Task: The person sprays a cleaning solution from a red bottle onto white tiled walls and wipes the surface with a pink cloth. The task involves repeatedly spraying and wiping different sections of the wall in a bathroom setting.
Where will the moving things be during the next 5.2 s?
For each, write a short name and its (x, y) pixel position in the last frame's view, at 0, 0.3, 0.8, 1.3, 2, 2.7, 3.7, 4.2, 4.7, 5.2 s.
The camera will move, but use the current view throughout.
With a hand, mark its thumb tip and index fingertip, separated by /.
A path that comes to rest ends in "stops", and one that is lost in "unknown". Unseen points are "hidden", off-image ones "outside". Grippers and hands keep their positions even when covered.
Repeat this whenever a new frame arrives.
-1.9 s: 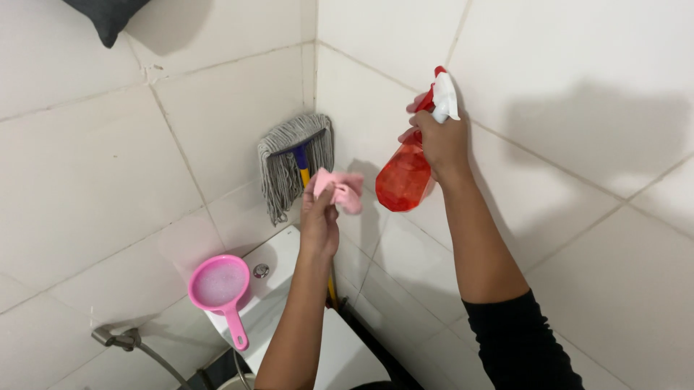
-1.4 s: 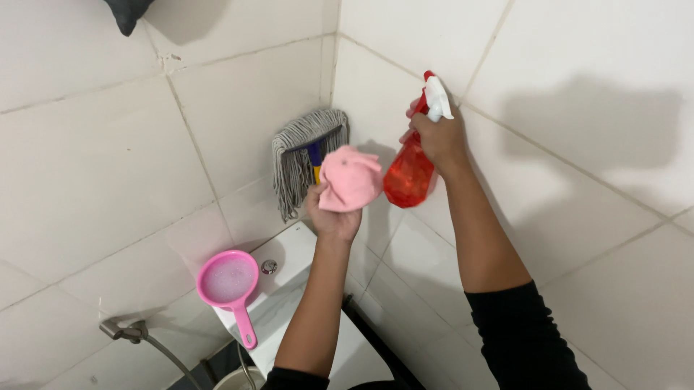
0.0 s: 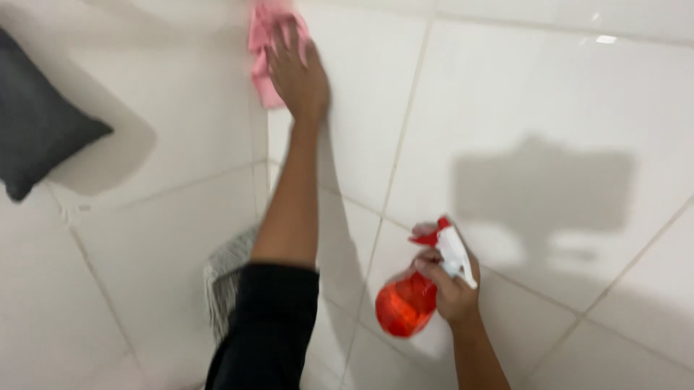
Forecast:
red spray bottle: (419, 290) (417, 281) (414, 276) (390, 276) (386, 354) (444, 388) outside outside outside outside
pink cloth: (273, 52) (276, 22) (347, 37) (262, 89) (264, 142) (321, 360) (500, 258) (458, 239) (352, 235) (367, 256)
left hand: (332, 50)/(319, 27) (340, 33)/(325, 6) (361, 74)/(359, 41) (316, 118)/(306, 95) (286, 153)/(279, 137) (298, 354)/(315, 337) (516, 301)/(507, 272) (475, 268)/(465, 243) (389, 235)/(365, 221) (400, 261)/(381, 251)
right hand: (426, 262)/(434, 218) (425, 260)/(435, 215) (422, 257)/(434, 211) (401, 257)/(410, 215) (395, 331)/(396, 299) (454, 346)/(444, 335) (486, 386)/(480, 383) outside (456, 386)/(446, 383) (458, 387)/(449, 385)

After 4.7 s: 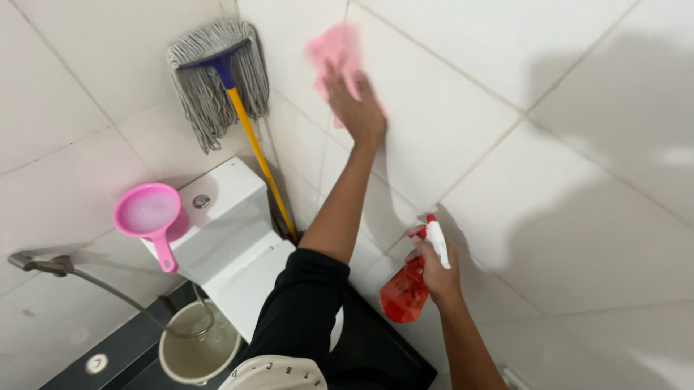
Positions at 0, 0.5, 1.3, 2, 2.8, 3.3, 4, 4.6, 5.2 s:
red spray bottle: (412, 277) (414, 278) (443, 305) (449, 334) (352, 224) (286, 142) (331, 179) (335, 183) (330, 203)
pink cloth: (338, 65) (357, 97) (444, 112) (400, 149) (274, 203) (228, 220) (273, 58) outside (266, 41)
left hand: (387, 72)/(358, 46) (395, 109)/(374, 93) (450, 134)/(424, 110) (435, 135)/(412, 109) (246, 190)/(269, 178) (206, 213)/(230, 204) (297, 68)/(283, 61) outside (284, 48)/(271, 38)
right hand: (418, 240)/(410, 235) (420, 240)/(412, 237) (447, 263)/(437, 259) (452, 291)/(442, 286) (355, 180)/(350, 179) (275, 85)/(278, 90) (327, 133)/(324, 145) (333, 137)/(329, 149) (326, 154)/(321, 169)

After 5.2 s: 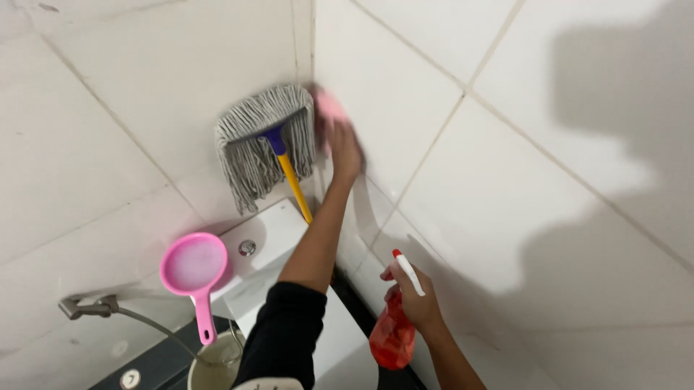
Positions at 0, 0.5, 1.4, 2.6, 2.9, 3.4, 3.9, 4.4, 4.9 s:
red spray bottle: (397, 319) (392, 316) outside outside outside outside outside outside outside
pink cloth: (330, 112) (326, 52) (359, 137) outside outside (691, 316) (641, 354) (572, 259) (603, 319)
left hand: (348, 121)/(335, 107) (357, 55)/(349, 29) (345, 150)/(354, 128) outside/(500, 362) outside outside (659, 362)/(633, 332) (624, 343)/(609, 315) (621, 382)/(630, 366)
right hand: (396, 259)/(386, 270) (396, 262)/(386, 274) (447, 362)/(430, 364) outside outside outside outside outside outside

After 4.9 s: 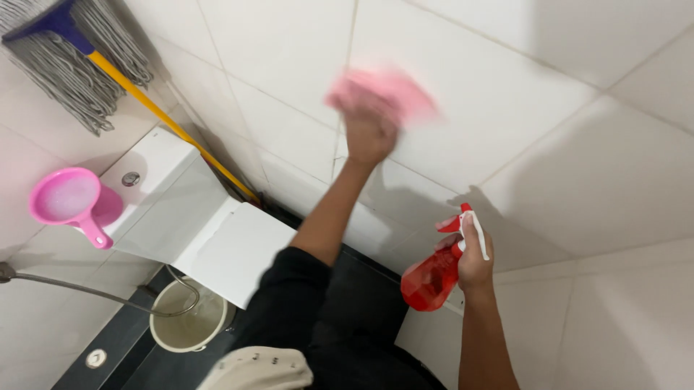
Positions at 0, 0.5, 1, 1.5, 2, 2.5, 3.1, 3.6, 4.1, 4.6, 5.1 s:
red spray bottle: (440, 268) (440, 268) (439, 264) (426, 260) (380, 244) (255, 174) (207, 118) stops
pink cloth: (384, 96) (431, 58) (442, 111) (415, 140) (259, 284) (179, 343) (138, 347) (266, 352) outside outside outside
left hand: (414, 146)/(418, 130) (455, 117)/(462, 101) (447, 166)/(473, 160) (415, 164)/(421, 146) (251, 295)/(250, 272) (169, 356)/(179, 329) (118, 344)/(151, 330) (261, 350)/(277, 338) outside outside/(475, 363) outside
right hand: (471, 214)/(447, 222) (473, 215)/(449, 222) (476, 216)/(451, 222) (457, 223)/(437, 221) (330, 240)/(336, 235) (139, 177)/(154, 173) (139, 186)/(157, 177) (283, 355)/(287, 336) outside outside outside

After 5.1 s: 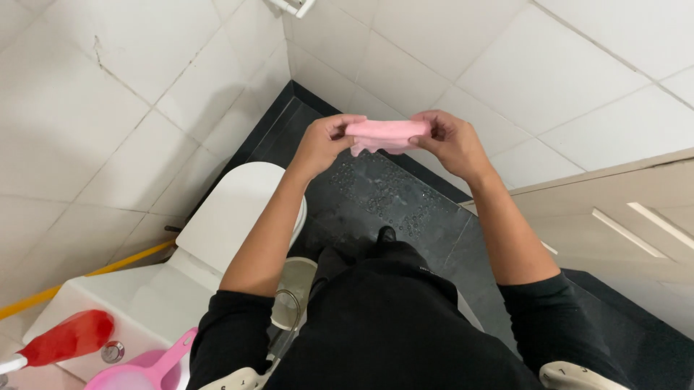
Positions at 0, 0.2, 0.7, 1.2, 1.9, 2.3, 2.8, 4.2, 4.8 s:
red spray bottle: (52, 344) (52, 344) (52, 344) (52, 344) (52, 344) (52, 344) (108, 333) outside outside
pink cloth: (386, 134) (389, 142) (400, 128) (378, 164) (316, 230) (193, 298) (178, 293) outside outside
left hand: (356, 143)/(362, 111) (361, 141)/(364, 107) (363, 107)/(385, 109) (353, 161)/(360, 147) outside outside outside outside outside
right hand: (412, 143)/(413, 120) (416, 145)/(417, 121) (434, 110)/(417, 114) (402, 148)/(385, 148) (313, 205)/(303, 213) (179, 280)/(184, 277) (160, 278)/(172, 272) outside outside

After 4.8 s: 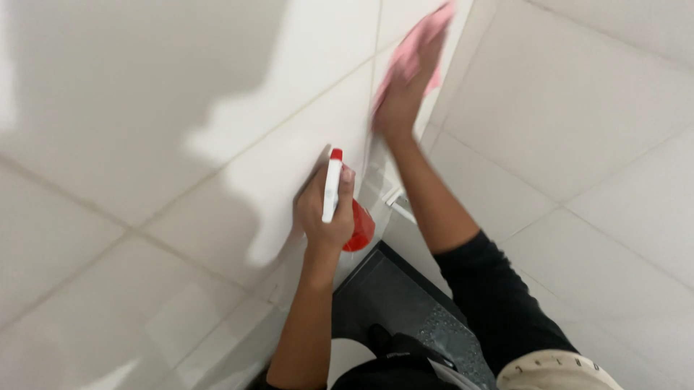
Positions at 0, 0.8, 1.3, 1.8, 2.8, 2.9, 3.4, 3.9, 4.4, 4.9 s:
red spray bottle: (347, 214) (359, 223) (358, 220) (353, 228) (338, 233) (339, 230) (336, 242) (312, 239) (289, 361) outside
pink cloth: (414, 60) (397, 118) (426, 103) (394, 89) (413, 86) (410, 105) (413, 143) (402, 197) (281, 324) outside
left hand: (345, 171)/(347, 175) (353, 174)/(350, 171) (361, 176)/(357, 177) (356, 183)/(345, 172) (358, 180)/(347, 173) (357, 181)/(346, 173) (355, 191)/(344, 181) (330, 213)/(330, 199) (254, 352)/(264, 335) outside
right hand: (413, 61)/(438, 26) (398, 109)/(424, 74) (420, 101)/(440, 73) (401, 99)/(418, 66) (430, 79)/(448, 55) (421, 89)/(439, 61) (385, 166)/(402, 139) (448, 182)/(410, 166) (292, 302)/(275, 288) outside

